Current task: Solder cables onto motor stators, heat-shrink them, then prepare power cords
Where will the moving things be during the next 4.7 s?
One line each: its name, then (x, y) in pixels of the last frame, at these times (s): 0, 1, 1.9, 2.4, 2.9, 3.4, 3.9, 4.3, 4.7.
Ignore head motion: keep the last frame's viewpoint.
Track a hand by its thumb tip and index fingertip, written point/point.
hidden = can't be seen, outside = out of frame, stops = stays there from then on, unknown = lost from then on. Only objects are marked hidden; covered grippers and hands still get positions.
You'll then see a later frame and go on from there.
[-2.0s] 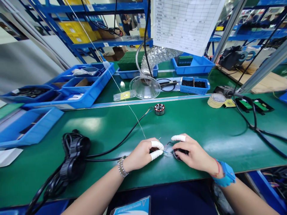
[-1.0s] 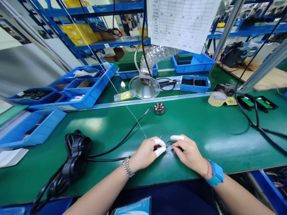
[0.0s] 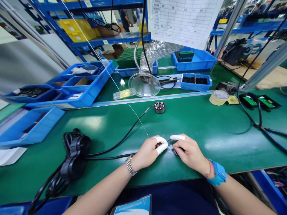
blue-handled cutting pliers: (270, 133) (270, 133) (253, 140) (170, 134) (163, 132) (164, 131) (165, 133) (164, 132) (167, 133)
bundled black power cable: (105, 158) (109, 157) (109, 154) stops
left hand: (167, 145)/(167, 150) (167, 147)/(168, 149) (169, 147)/(170, 147) stops
right hand: (176, 146)/(173, 150) (237, 128)/(240, 123) (257, 147)/(263, 149) (194, 141)/(187, 132) (188, 141)/(183, 136) (188, 141)/(184, 139) (188, 140)/(187, 142) (187, 140)/(185, 140) (190, 140)/(184, 135)

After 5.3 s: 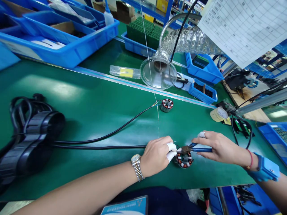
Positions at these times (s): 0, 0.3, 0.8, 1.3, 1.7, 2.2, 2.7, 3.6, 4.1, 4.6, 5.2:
blue-handled cutting pliers: (194, 148) (194, 148) (194, 148) (192, 157) (195, 152) (194, 151) (193, 146) (215, 144) stops
bundled black power cable: (99, 148) (98, 148) (98, 148) (97, 149) (98, 150) (98, 149) (99, 148) (103, 154) stops
right hand: (199, 153)/(192, 143) (200, 153)/(191, 143) (199, 152)/(191, 143) (193, 164)/(188, 153) (198, 159)/(193, 145) (197, 157)/(191, 145) (197, 150)/(192, 139) (180, 152)/(177, 154) (180, 154)/(177, 149) (179, 152)/(174, 151) (179, 153)/(175, 149)

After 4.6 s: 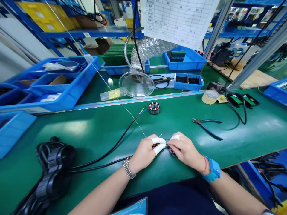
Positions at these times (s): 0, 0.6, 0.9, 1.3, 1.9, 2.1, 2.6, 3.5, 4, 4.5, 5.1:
ring motor stator with copper coils: (174, 149) (174, 148) (174, 147) (174, 147) (177, 145) (178, 143) (177, 143) (175, 144) (175, 143) stops
bundled black power cable: (100, 167) (100, 167) (100, 166) (98, 168) (95, 170) stops
left hand: (165, 146)/(167, 147) (166, 144)/(166, 149) (165, 145)/(167, 146) (165, 145)/(168, 147) (158, 147)/(162, 148) (162, 147)/(165, 148) (163, 149)/(166, 149) (166, 149)/(169, 149) (166, 148)/(168, 149) (165, 149)/(168, 147) (165, 147)/(168, 147)
right hand: (171, 145)/(167, 145) (171, 146)/(167, 143) (170, 145)/(166, 145) (170, 145)/(168, 146) (174, 149)/(171, 149) (175, 148)/(172, 148) (174, 149)/(171, 148) (173, 148)/(169, 148) (172, 147)/(169, 147) (171, 146)/(169, 145) (171, 147)/(167, 147)

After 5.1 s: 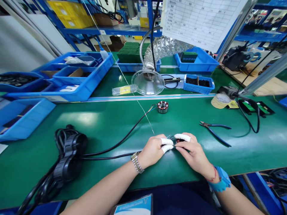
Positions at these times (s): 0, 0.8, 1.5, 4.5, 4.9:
bundled black power cable: (105, 158) (107, 158) (115, 152) stops
left hand: (172, 146)/(175, 147) (171, 144)/(174, 142) (158, 129)/(161, 125) (120, 107)/(129, 104) (117, 108)/(127, 104)
right hand: (178, 147)/(174, 147) (178, 146)/(177, 143) (187, 143)/(182, 132) unknown

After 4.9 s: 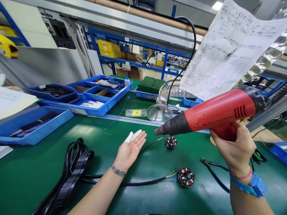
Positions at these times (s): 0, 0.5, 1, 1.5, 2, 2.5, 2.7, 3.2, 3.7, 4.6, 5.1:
red heat gun: (217, 112) (216, 114) (205, 113) (196, 112) (193, 112) (195, 112) (194, 112) (194, 112) (197, 113) (193, 112) (199, 115)
bundled black power cable: (95, 177) (95, 177) (94, 180) (99, 176) (100, 176) (100, 176) (100, 175) (101, 174) (102, 173) (103, 172) (103, 170)
left hand: (134, 133)/(142, 130) (136, 134)/(143, 132) (147, 149)/(148, 146) (145, 140)/(147, 138) stops
right hand: (212, 129)/(228, 120) (212, 129)/(225, 120) (207, 124)/(216, 118) (200, 121)/(208, 115) (197, 121)/(204, 114) (199, 122)/(206, 114) (199, 121)/(206, 114) (198, 122)/(205, 114) (201, 122)/(209, 115) (198, 121)/(205, 114) (204, 126)/(211, 118)

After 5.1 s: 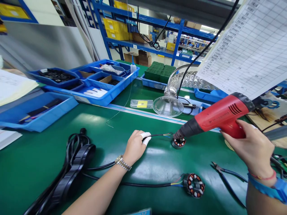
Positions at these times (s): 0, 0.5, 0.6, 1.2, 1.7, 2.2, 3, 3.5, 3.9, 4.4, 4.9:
red heat gun: (219, 115) (219, 115) (219, 114) (213, 109) (219, 115) (260, 159) (244, 156) (244, 155) (250, 158) stops
bundled black power cable: (132, 185) (132, 185) (132, 185) (132, 185) (132, 185) (106, 189) (99, 193) stops
bundled black power cable: (104, 167) (103, 167) (103, 167) (103, 167) (101, 170) (110, 207) stops
left hand: (149, 137)/(151, 135) (149, 137)/(152, 135) (149, 137)/(152, 135) (149, 137)/(151, 135) (149, 138)/(151, 135) (156, 193)/(160, 184) (153, 181)/(154, 176) stops
right hand: (224, 130)/(237, 120) (224, 130)/(237, 120) (224, 130)/(237, 120) (218, 123)/(230, 114) (225, 132)/(237, 121) (267, 183)/outside (251, 179)/(271, 170) (252, 180)/(272, 170) (260, 185)/(280, 174) (259, 185)/(277, 174) (258, 185)/(276, 173)

